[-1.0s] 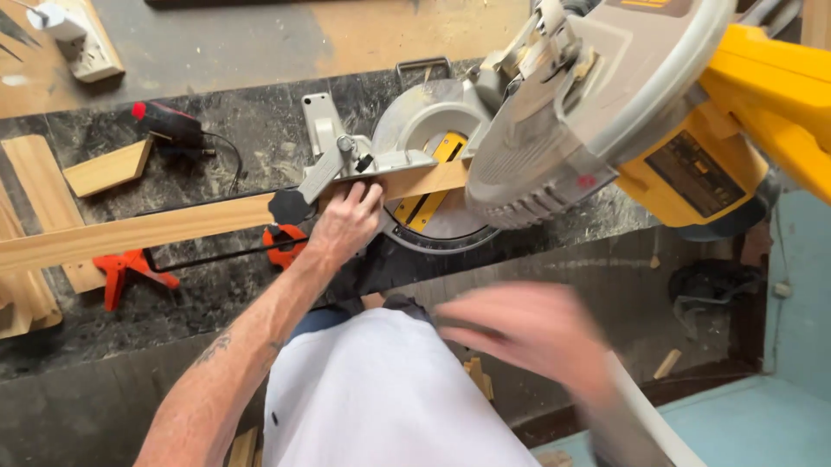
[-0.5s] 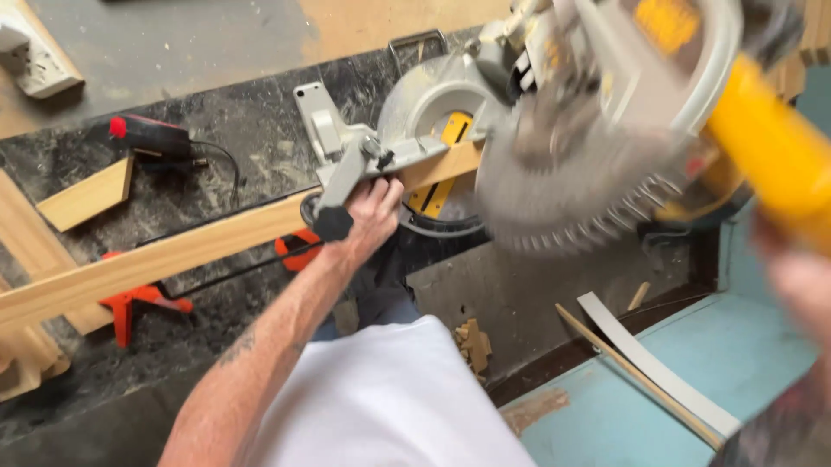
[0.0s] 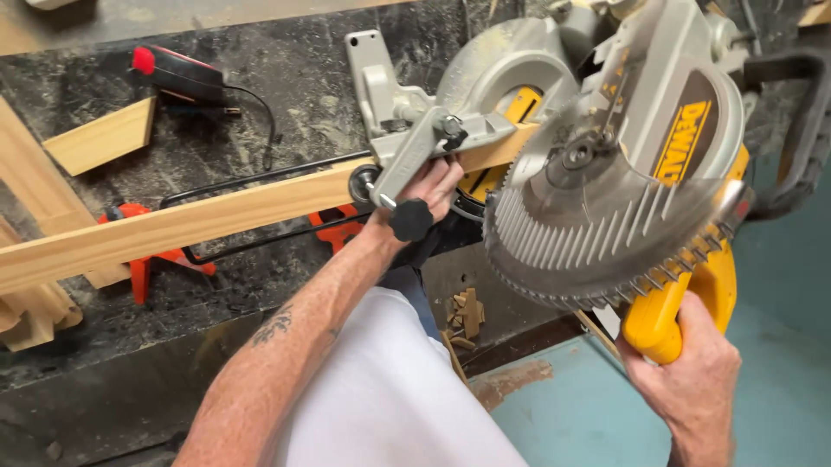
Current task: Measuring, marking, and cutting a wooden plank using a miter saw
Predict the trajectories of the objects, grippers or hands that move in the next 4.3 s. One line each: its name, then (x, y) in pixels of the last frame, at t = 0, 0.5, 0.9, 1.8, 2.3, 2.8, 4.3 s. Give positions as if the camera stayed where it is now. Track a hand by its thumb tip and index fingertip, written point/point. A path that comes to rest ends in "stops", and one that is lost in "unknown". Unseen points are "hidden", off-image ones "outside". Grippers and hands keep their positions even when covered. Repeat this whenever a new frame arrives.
left hand: (441, 174)/(450, 155) (448, 178)/(442, 173) (444, 179)/(439, 176) (443, 176)/(431, 176) stops
right hand: (630, 337)/(659, 319) (624, 312)/(656, 327) (649, 310)/(698, 347) (635, 316)/(672, 342) (628, 317)/(662, 342) (628, 320)/(658, 341) (609, 318)/(636, 337)

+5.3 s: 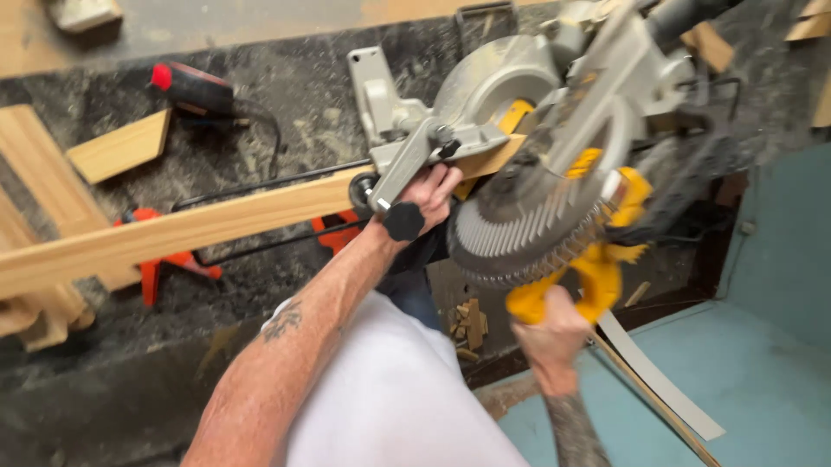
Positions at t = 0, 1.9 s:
yellow and silver miter saw head: (565, 182) (622, 95)
long pine plank: (253, 213) (339, 220)

